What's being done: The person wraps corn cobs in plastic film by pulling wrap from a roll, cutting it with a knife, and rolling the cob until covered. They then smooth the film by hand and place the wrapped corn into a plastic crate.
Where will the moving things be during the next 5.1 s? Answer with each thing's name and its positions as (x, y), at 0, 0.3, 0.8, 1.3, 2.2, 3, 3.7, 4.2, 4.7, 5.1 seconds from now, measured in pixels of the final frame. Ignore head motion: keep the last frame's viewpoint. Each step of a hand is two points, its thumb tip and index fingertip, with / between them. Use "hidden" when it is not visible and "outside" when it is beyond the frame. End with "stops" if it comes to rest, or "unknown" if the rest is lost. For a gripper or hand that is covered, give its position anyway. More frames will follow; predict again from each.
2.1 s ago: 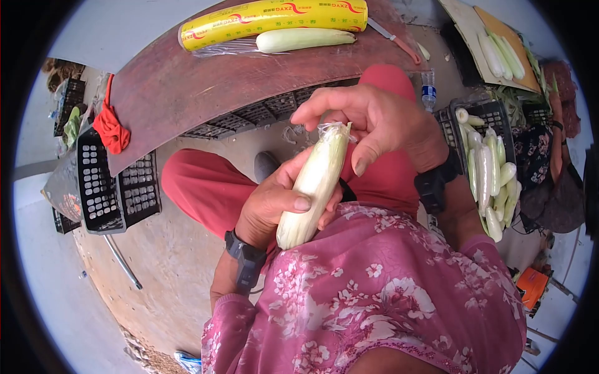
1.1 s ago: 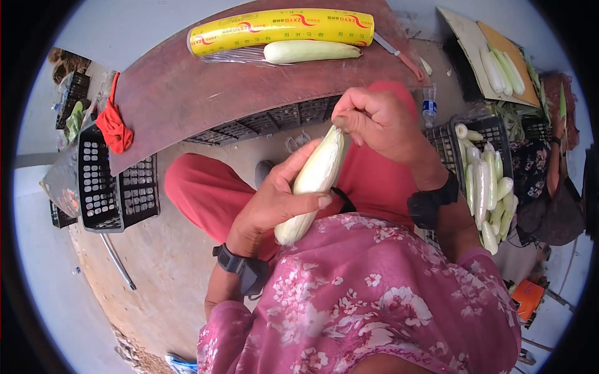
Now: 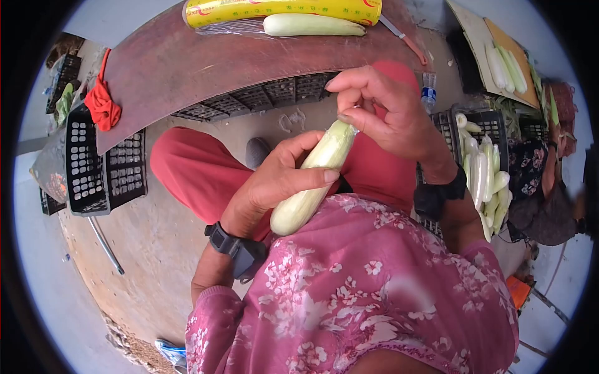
film-wrapped corn cob: (314, 178) (311, 181) (306, 192) (301, 189) (303, 188) (300, 188) (303, 188) (308, 192) (293, 183) (297, 187)
left hand: (339, 174)/(342, 142) (317, 141)/(337, 130) (344, 147)/(343, 160) (328, 144)/(339, 143) (332, 144)/(344, 138) (323, 137)/(336, 140) (330, 141)/(341, 141) (346, 166)/(353, 162) (318, 136)/(330, 138) (321, 148)/(332, 147)
right hand: (341, 111)/(332, 86) (345, 117)/(336, 90) (344, 134)/(337, 121) (365, 130)/(367, 114) (333, 121)/(344, 118) (334, 141)/(336, 131) (336, 118)/(340, 112) (343, 101)/(345, 95) (331, 154)/(328, 135) (323, 130)/(330, 123)

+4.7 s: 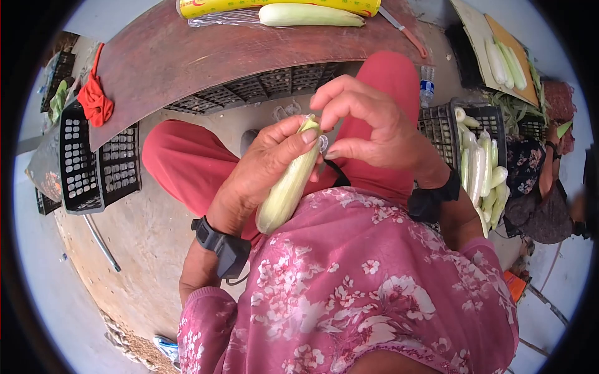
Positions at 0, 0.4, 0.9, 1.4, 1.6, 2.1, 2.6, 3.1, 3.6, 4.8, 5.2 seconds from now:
left hand: (316, 129)/(328, 131) (319, 141)/(330, 140) (343, 163)/(345, 141) (325, 148)/(327, 130) (328, 152)/(329, 132) (333, 150)/(331, 132) (325, 144)/(328, 137) (327, 152)/(329, 142) (309, 139)/(315, 131) (329, 153)/(333, 156) (307, 136)/(317, 146)
right hand: (329, 147)/(326, 128) (321, 123)/(329, 115) (325, 111)/(324, 107) (327, 144)/(323, 132) (325, 133)/(328, 126) (328, 125)/(335, 120) (321, 118)/(323, 107) (301, 116)/(299, 114) (334, 120)/(334, 121) (326, 115)/(331, 111) (327, 126)/(309, 102)

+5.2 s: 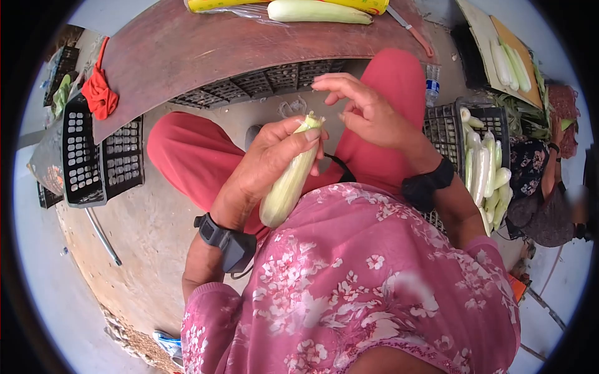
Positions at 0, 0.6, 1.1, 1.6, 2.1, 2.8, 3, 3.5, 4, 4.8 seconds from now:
film-wrapped corn cob: (291, 172) (278, 157) (271, 108) (283, 110) (279, 116) (271, 114) (263, 120) (269, 112) (272, 115) (263, 104)
left hand: (316, 129)/(325, 140) (277, 94)/(305, 109) (214, 76)/(239, 65) (175, 82)/(241, 48) (219, 53)/(231, 68) (210, 66)/(225, 81) (193, 67)/(214, 89) (147, 95)/(189, 66) (210, 67)/(252, 65) (179, 95)/(199, 96)
right hand: (335, 121)/(317, 96) (344, 100)/(335, 75) (281, 150)/(283, 105) (328, 128)/(286, 130) (308, 116)/(280, 133) (294, 155)/(297, 119) (294, 154)/(287, 141) (323, 133)/(282, 142) (329, 132)/(284, 143) (293, 159)/(284, 68)

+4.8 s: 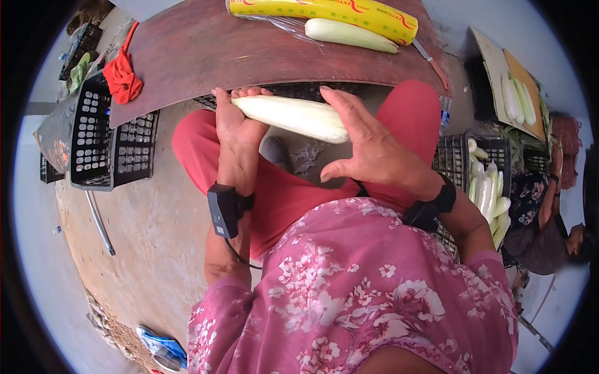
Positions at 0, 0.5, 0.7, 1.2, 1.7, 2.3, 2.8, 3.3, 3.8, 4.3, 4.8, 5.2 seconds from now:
film-wrapped corn cob: (294, 117) (296, 109) (300, 107) (297, 89) (304, 91) (294, 88) (310, 105) (346, 126) (359, 131) (355, 133) (397, 153) (446, 161)
left hand: (212, 94)/(234, 98) (215, 102)/(234, 100) (219, 99)/(236, 97) (205, 86)/(226, 85) (212, 88)/(230, 86) (190, 92)/(218, 87) (216, 68)/(247, 80) (277, 42)/(295, 81) (284, 40)/(296, 75) (297, 51)/(301, 82) (357, 57)/(370, 69) (315, 42)/(325, 48)
right hand: (324, 172)/(329, 87) (342, 132)/(350, 108) (347, 129)/(363, 112) (365, 115)/(396, 88) (369, 106)/(383, 98) (374, 96)/(366, 88) (336, 138)/(335, 83) (347, 167)/(344, 128) (378, 141)/(355, 132) (360, 166)/(371, 124) (397, 185)/(379, 161) (444, 188)/(422, 172)

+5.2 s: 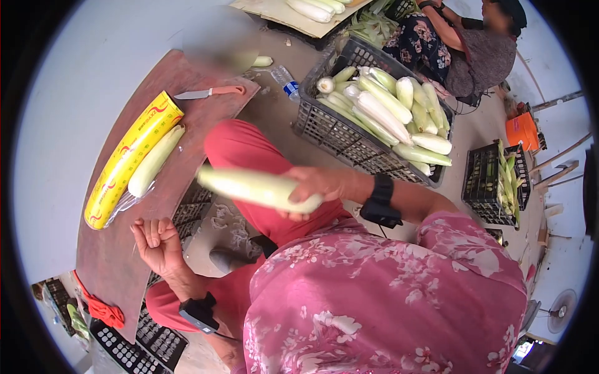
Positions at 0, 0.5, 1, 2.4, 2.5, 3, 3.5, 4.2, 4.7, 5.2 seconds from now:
film-wrapped corn cob: (258, 189) (337, 69) (334, 81) (327, 82) stops
left hand: (132, 225)/(137, 224) (144, 242)/(149, 242) (144, 246)/(148, 247) (115, 224)/(114, 221) (124, 216)/(120, 211) (103, 219)/(97, 220) (86, 217)/(93, 213) (102, 233)/(106, 234) (109, 231)/(114, 231) (111, 235)/(114, 232)
right hand: (290, 200)/(270, 202) (327, 59)/(329, 68) (326, 65)/(326, 72) (157, 148)/(151, 143) (158, 146)/(152, 144) (157, 124)/(141, 107) (172, 137)/(144, 114) (175, 135)/(144, 114) (161, 150)/(138, 132) (161, 147)/(137, 131)

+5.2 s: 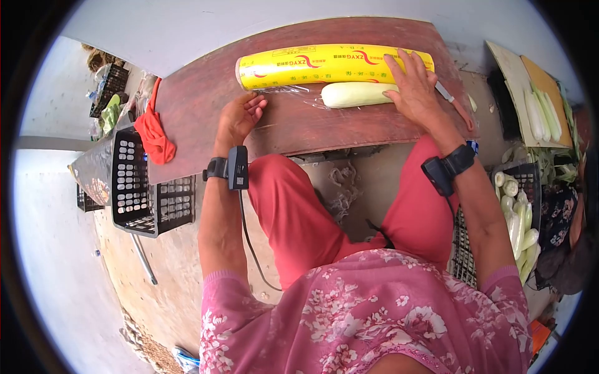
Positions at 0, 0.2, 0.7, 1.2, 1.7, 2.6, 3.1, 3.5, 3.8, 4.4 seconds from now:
left hand: (251, 93)/(256, 94) (252, 90)/(256, 90) (249, 108)/(250, 109) (257, 95)/(258, 94) (257, 99)/(255, 101) (253, 96)/(255, 97) (250, 106)/(251, 106) stops

